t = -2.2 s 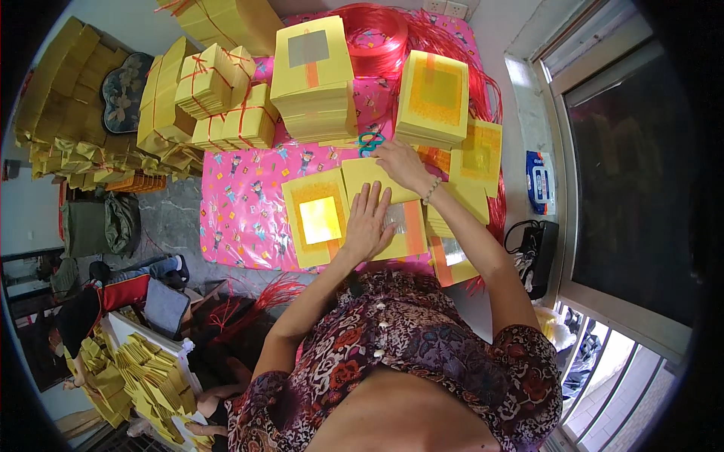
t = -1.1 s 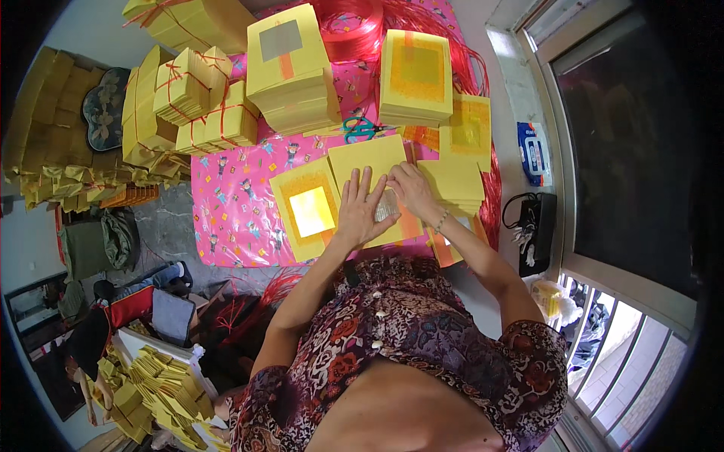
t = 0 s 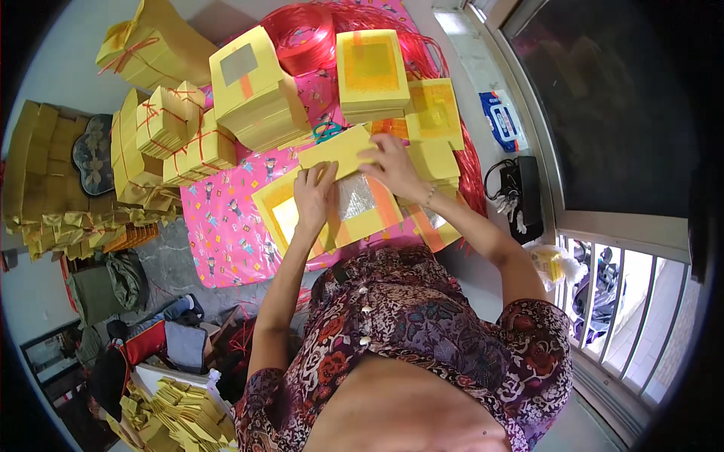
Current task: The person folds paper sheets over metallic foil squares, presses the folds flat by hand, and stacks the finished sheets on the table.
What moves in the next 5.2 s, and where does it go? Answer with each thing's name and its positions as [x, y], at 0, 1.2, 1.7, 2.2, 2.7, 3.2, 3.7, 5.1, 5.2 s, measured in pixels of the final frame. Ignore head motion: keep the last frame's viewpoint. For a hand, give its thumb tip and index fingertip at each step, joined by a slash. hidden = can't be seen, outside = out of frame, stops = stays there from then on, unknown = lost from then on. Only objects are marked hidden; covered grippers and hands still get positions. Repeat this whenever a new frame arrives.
yellow paper sheet with silver foil: [338, 155] [419, 168] [421, 163] stops
white tissue: hidden [508, 222] [517, 228] [513, 231] [383, 197] [350, 199] hidden hidden hidden
left hand: [329, 185]/[337, 163] [410, 196]/[419, 191] [405, 199]/[420, 173] [381, 212]/[391, 191] [370, 195]/[375, 186] [343, 200]/[342, 194] outside/[301, 450] [359, 239]/[361, 224] [356, 239]/[357, 224]
right hand: [368, 165]/[369, 150] [453, 194]/[462, 178] [511, 235]/[524, 232] [506, 236]/[515, 232] [402, 212]/[406, 201] [373, 196]/[366, 187] outside outside outside

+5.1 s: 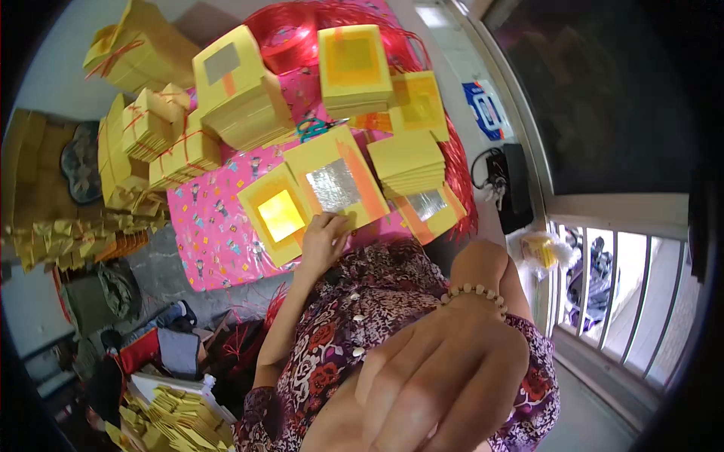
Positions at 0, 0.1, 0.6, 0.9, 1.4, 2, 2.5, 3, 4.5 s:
white tissue: hidden hidden [466, 195] [503, 215] [510, 213] stops
yellow paper sheet with silver foil: [335, 183] [335, 183] [335, 183] [335, 183] [335, 183] [335, 183] [336, 183] [336, 183] [328, 160]
left hand: [348, 234]/[349, 218] [345, 234]/[345, 218] [342, 230]/[342, 212] [343, 228]/[344, 211] [343, 230]/[344, 214] [347, 231]/[350, 214] [350, 237]/[346, 220] [347, 231]/[343, 224] [351, 220]/[341, 187]
right hand: outside outside [459, 199]/[459, 191] [499, 222]/[501, 217] [511, 215]/[514, 216] [495, 214]/[516, 214] [387, 223]/[385, 208] [381, 214]/[384, 206] [351, 144]/[361, 139]

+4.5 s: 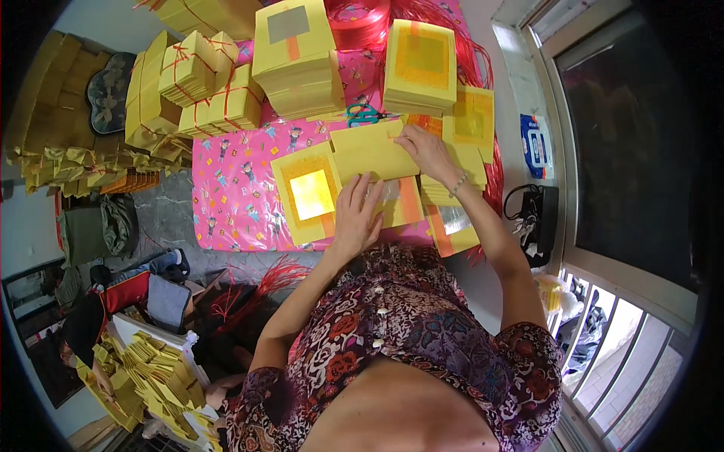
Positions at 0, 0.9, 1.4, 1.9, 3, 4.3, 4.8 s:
yellow paper sheet with silver foil: [374, 153] [368, 152] [371, 151] [371, 152] [370, 148] [447, 170] [446, 175]
left hand: [380, 216]/[380, 181] [389, 197]/[381, 158] [394, 196]/[381, 159] [396, 199]/[382, 160] [379, 198]/[368, 161] [430, 191]/[445, 171] [432, 199]/[440, 184]
right hand: [397, 141]/[408, 139] [367, 136]/[364, 129] [368, 135]/[364, 129] [370, 134]/[368, 125] [388, 177]/[390, 163] [470, 186]/[477, 170] [468, 193]/[477, 178]

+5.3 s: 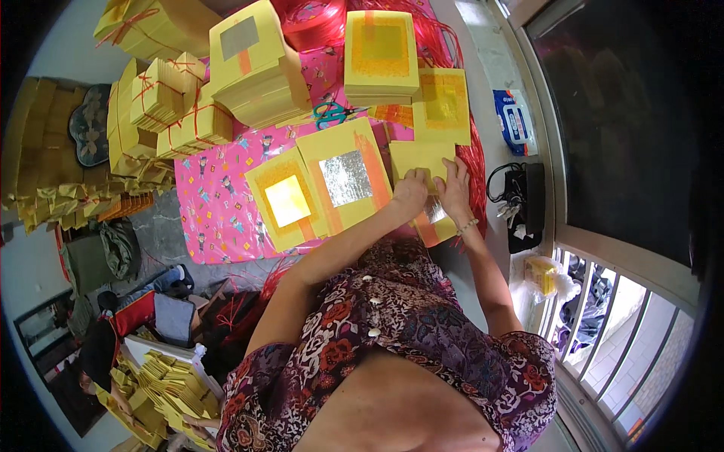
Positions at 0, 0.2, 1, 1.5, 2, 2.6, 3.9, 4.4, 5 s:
stack of yellow gold-foil paper: [287, 200] [287, 200] [287, 200] [287, 200] [299, 197] [302, 195] [348, 176] [348, 176] [369, 201]
left hand: [415, 197]/[417, 182] [418, 195]/[421, 173] [316, 232]/[308, 216] [280, 222]/[265, 222] [289, 206]/[288, 213] [295, 205]/[297, 204] [329, 189]/[325, 173] [329, 189]/[331, 180] [332, 224]/[319, 201]
right hand: [437, 179]/[446, 159] [441, 173]/[448, 156] [430, 157]/[429, 148] [322, 235]/[314, 215] [315, 242]/[309, 210] [314, 241]/[312, 210] [373, 181]/[375, 165] [375, 183]/[379, 170] [391, 229]/[387, 205]

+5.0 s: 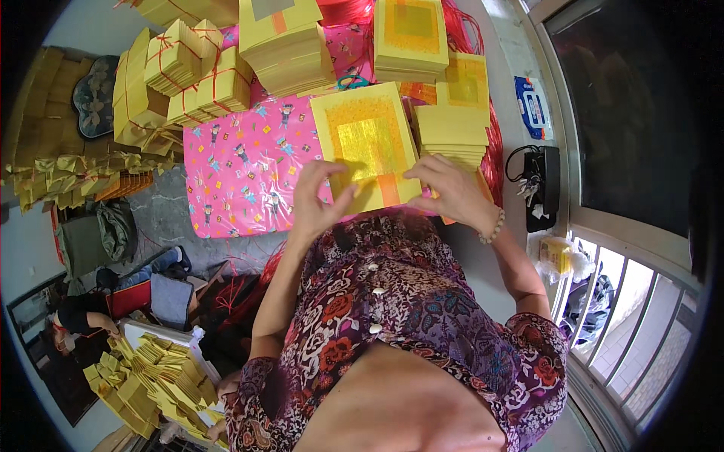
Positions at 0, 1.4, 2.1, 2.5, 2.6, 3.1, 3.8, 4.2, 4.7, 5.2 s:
yellow paper sheet with gold foil: [366, 147] [367, 143] [361, 122] [359, 117] [359, 116] [360, 117] [358, 116] [361, 117] [359, 114] [357, 108]
left hand: [354, 191]/[342, 166] [373, 193]/[368, 193] [387, 179]/[381, 140] unknown
right hand: [416, 198]/[413, 174] [406, 186]/[414, 182] [390, 99]/[399, 100] [376, 84]/[382, 78] [368, 88]/[371, 81] [358, 97]/[357, 92] [367, 99]/[371, 91] [387, 142]/[393, 137] [384, 144]/[387, 131] [387, 136]/[383, 122]

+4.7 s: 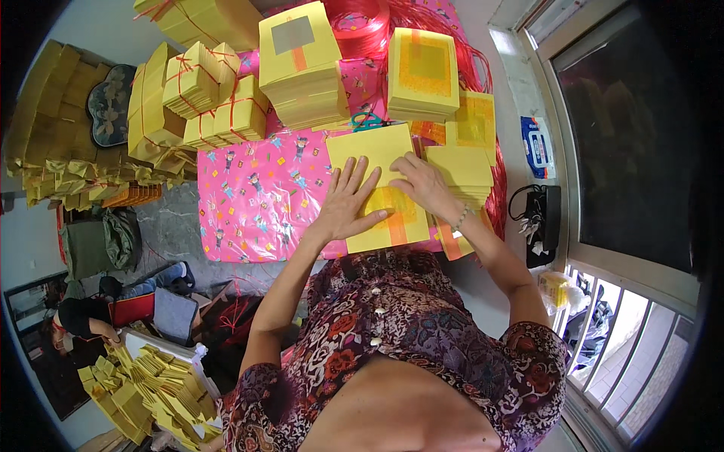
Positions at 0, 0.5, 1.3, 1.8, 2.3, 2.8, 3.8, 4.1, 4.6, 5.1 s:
yellow paper sheet with gold foil: [372, 156] [371, 150] [291, 198] [295, 202] stops
yellow paper sheet with gold foil: hidden [378, 193] [378, 193] [378, 188] [379, 186] [378, 186] [379, 183] [377, 178] [374, 156] [376, 158]
left hand: [385, 214]/[376, 169] [346, 162]/[322, 150] [280, 217]/[274, 212] [285, 220]/[271, 216] [354, 220]/[349, 211] [376, 232]/[369, 231] [377, 227]/[369, 229] [374, 227]/[369, 204] [398, 205]/[386, 164] [398, 208]/[388, 166]
right hand: [394, 184]/[397, 171] [398, 177]/[394, 164] [412, 217]/[407, 208] [408, 243]/[410, 227] [406, 229]/[410, 225] [404, 225]/[409, 223] [404, 225]/[410, 223] [401, 183]/[406, 181] [379, 129]/[386, 121] [378, 134]/[381, 129]

